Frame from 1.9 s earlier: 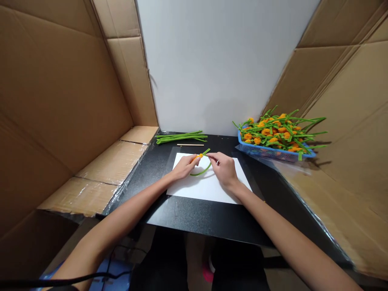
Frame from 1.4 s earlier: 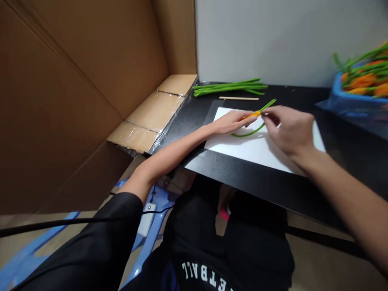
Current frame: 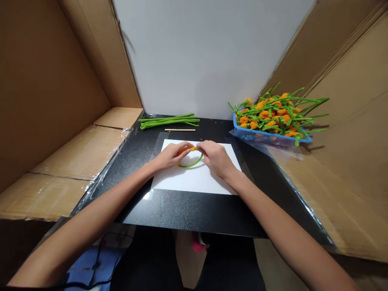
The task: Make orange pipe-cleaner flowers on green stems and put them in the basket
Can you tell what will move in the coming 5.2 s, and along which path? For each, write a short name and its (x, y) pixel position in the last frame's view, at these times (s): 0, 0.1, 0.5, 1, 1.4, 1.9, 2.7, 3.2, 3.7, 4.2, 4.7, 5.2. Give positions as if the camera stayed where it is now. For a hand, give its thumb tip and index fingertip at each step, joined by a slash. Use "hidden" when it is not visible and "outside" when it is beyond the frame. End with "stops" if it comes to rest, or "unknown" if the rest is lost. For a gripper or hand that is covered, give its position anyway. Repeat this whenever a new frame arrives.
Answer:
orange pipe-cleaner flower with green stem: (191, 150) (192, 151) (192, 150) (191, 148) (191, 145) (191, 147) (188, 143) (193, 147) (192, 148) (192, 148) (193, 147) (194, 144)
left hand: (191, 150)/(194, 150) (192, 151)/(194, 152) (192, 152)/(192, 156) (192, 150)/(193, 147) (193, 149)/(192, 144) (193, 150)/(193, 147) (191, 147)/(190, 143) (193, 150)/(195, 146) (192, 149)/(194, 147) (193, 150)/(194, 147) (195, 151)/(193, 148) (194, 150)/(192, 145)
right hand: (202, 150)/(196, 153) (201, 151)/(195, 154) (198, 148)/(195, 151) (199, 147)/(196, 149) (201, 144)/(200, 144) (201, 146)/(196, 148) (194, 148)/(197, 144) (202, 146)/(196, 148) (200, 147)/(195, 149) (198, 147)/(195, 148) (198, 149)/(194, 146) (201, 146)/(197, 143)

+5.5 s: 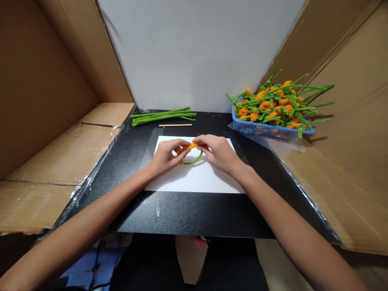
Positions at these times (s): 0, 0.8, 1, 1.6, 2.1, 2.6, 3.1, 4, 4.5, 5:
orange pipe-cleaner flower with green stem: (192, 146) (190, 144) (188, 144) (189, 142) (193, 140) (188, 142) (199, 135) (188, 143) (189, 145) (194, 147)
left hand: (190, 151)/(192, 148) (189, 148)/(194, 142) (189, 149)/(191, 140) (186, 144)/(181, 141) (186, 144)/(184, 148) (184, 145)/(181, 150) (168, 137)/(162, 138) (187, 141)/(184, 145) (175, 144)/(177, 149) (184, 146)/(184, 150)
right hand: (199, 146)/(192, 145) (197, 142)/(194, 143) (197, 144)/(194, 145) (199, 144)/(196, 146) (203, 141)/(200, 143) (199, 141)/(195, 141) (215, 134)/(210, 138) (196, 145)/(195, 147) (202, 145)/(203, 152) (192, 146)/(190, 141)

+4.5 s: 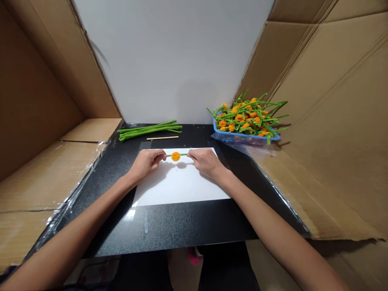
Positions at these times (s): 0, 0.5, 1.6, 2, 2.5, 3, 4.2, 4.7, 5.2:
orange pipe-cleaner flower with green stem: (176, 156) (180, 158) (180, 157) (180, 155) (177, 159) (182, 162) (178, 156) (178, 161) (176, 160)
left hand: (162, 156)/(165, 161) (171, 158)/(172, 162) (180, 164)/(175, 160) (175, 163)/(174, 161) (172, 158)/(173, 161) (170, 163)/(174, 167) (178, 159)/(179, 153) (178, 162)/(176, 161) (177, 158)/(175, 157)
right hand: (189, 156)/(190, 162) (178, 157)/(176, 153) (178, 151)/(180, 153) (178, 157)/(178, 153) (178, 160)/(174, 158) (179, 163)/(179, 165) (177, 158)/(178, 153) (177, 160)/(177, 158) (179, 158)/(175, 156)

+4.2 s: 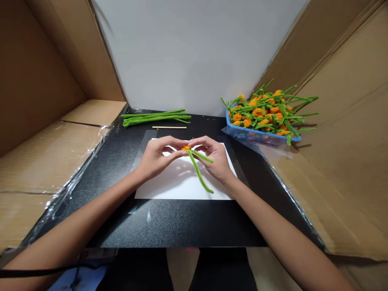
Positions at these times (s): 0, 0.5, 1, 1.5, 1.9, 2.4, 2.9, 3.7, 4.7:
left hand: (188, 154)/(189, 146) (187, 157)/(184, 154) (186, 151)/(183, 150) (189, 156)/(186, 150) (188, 152)/(183, 146) (186, 150)/(185, 149) (188, 154)/(184, 150) stops
right hand: (187, 152)/(188, 147) (186, 155)/(186, 152) (187, 152)/(183, 149) (185, 151)/(188, 148) (184, 150)/(188, 149) (184, 152)/(186, 150) (184, 153)/(185, 157) (184, 152)/(184, 152) (188, 145)/(193, 144)

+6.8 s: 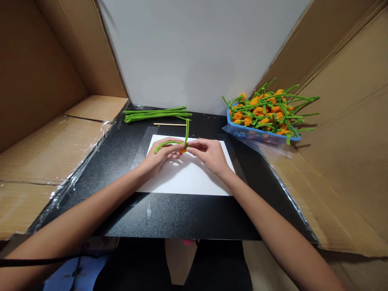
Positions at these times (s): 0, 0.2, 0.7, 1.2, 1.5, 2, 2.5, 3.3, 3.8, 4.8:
left hand: (187, 147)/(186, 144) (188, 148)/(187, 144) (188, 153)/(189, 147) (187, 151)/(184, 148) (188, 153)/(186, 147) (190, 155)/(186, 149) (189, 153)/(187, 153) (190, 153)/(187, 149) (191, 153)/(188, 150) (189, 149)/(186, 148)
right hand: (185, 150)/(185, 146) (187, 148)/(184, 147) (187, 148)/(183, 149) (188, 147)/(187, 149) (188, 148)/(186, 151) (188, 149)/(187, 153) (189, 153)/(192, 157) (190, 149)/(189, 152) (190, 143)/(190, 146) (185, 145)/(186, 144)

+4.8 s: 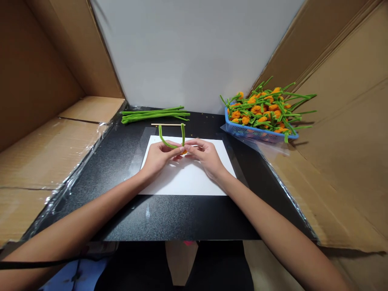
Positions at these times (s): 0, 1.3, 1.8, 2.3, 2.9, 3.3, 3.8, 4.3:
left hand: (187, 149)/(185, 148) (186, 155)/(183, 154) (184, 152)/(183, 152) (186, 150)/(184, 151) (187, 150)/(178, 160) (183, 146)/(179, 149) (185, 150)/(184, 146) (184, 148)/(181, 146)
right hand: (184, 146)/(184, 144) (184, 151)/(185, 149) (185, 150)/(187, 146) (186, 148)/(187, 146) (186, 150)/(182, 153) (184, 147)/(185, 148) (185, 144)/(187, 138) (191, 142)/(192, 138)

